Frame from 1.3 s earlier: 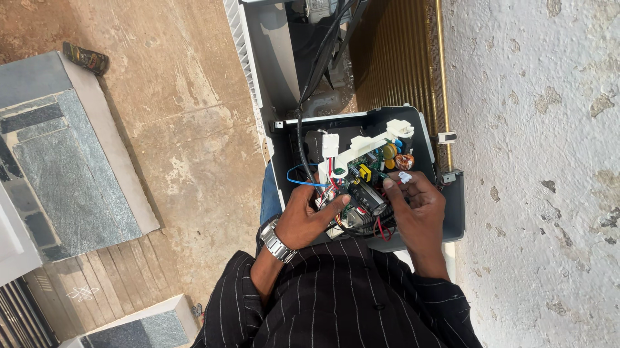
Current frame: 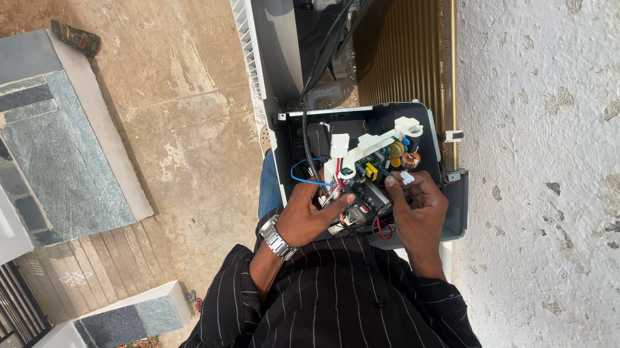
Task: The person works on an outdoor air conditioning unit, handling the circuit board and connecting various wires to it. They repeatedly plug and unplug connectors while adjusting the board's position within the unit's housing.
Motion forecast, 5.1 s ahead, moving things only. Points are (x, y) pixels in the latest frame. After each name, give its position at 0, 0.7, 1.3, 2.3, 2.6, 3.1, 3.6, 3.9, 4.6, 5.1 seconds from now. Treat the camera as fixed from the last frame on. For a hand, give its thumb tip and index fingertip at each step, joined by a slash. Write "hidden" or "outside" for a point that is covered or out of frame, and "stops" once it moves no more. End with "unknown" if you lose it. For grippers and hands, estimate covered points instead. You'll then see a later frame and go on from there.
green circuit board in white frame: (370, 176) (368, 175) (371, 176) (361, 176) (356, 174) (355, 172) (366, 171) stops
short red wire with white connector: (392, 195) (392, 190) (389, 184) (410, 188) (422, 194) (440, 195) (400, 193) (396, 197) (386, 192) (388, 184)
left hand: (352, 198)/(349, 182) (350, 197)/(346, 187) (352, 197)/(349, 183) (342, 191)/(337, 173) (337, 188)/(325, 159) (338, 189)/(323, 170) (351, 197)/(338, 172) (350, 200)/(336, 172) (352, 200)/(338, 167) (353, 203)/(347, 172)
right hand: (389, 181)/(390, 179) (388, 185)/(392, 174) (398, 189)/(403, 182) (406, 186)/(409, 176) (409, 190)/(412, 178) (414, 189)/(418, 177) (375, 179)/(378, 172) (377, 177)/(379, 170) (376, 172)/(377, 169) (376, 170)/(379, 170)

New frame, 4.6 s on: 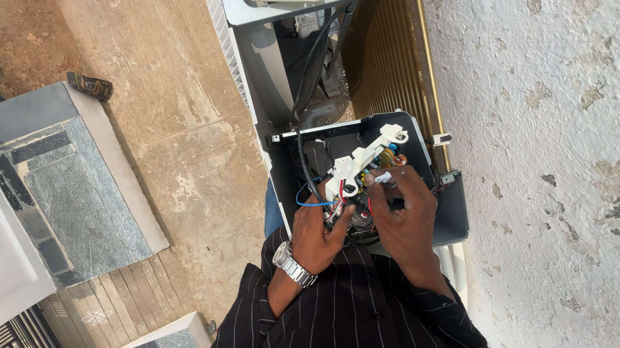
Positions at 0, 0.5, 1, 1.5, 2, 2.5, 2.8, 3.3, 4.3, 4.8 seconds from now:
green circuit board in white frame: (362, 180) (366, 180) (360, 183) (350, 178) (350, 178) (349, 175) (352, 174) (354, 169) (359, 165) (357, 165)
short red wire with white connector: (369, 193) (371, 186) (377, 190) (393, 200) (432, 243) (452, 228) (418, 214) (418, 214) (418, 214) hidden
long red wire with white connector: hidden hidden hidden hidden hidden hidden hidden hidden (398, 231) (440, 222)
left hand: (351, 208)/(334, 178) (353, 211)/(344, 181) (345, 209)/(335, 182) (333, 199)/(317, 178) (329, 197)/(314, 177) (327, 191)/(313, 174) (327, 191)/(312, 170) (329, 191)/(317, 174) (335, 185)/(324, 164) (333, 184)/(322, 163)
right hand: (370, 179)/(371, 176) (370, 177)/(373, 176) (368, 181)/(365, 173) (395, 192)/(403, 176) (430, 207)/(438, 199) (449, 224)/(445, 215) (414, 239)/(408, 222) (383, 227)/(390, 214) (408, 227)/(419, 228) (461, 193)/(450, 187)

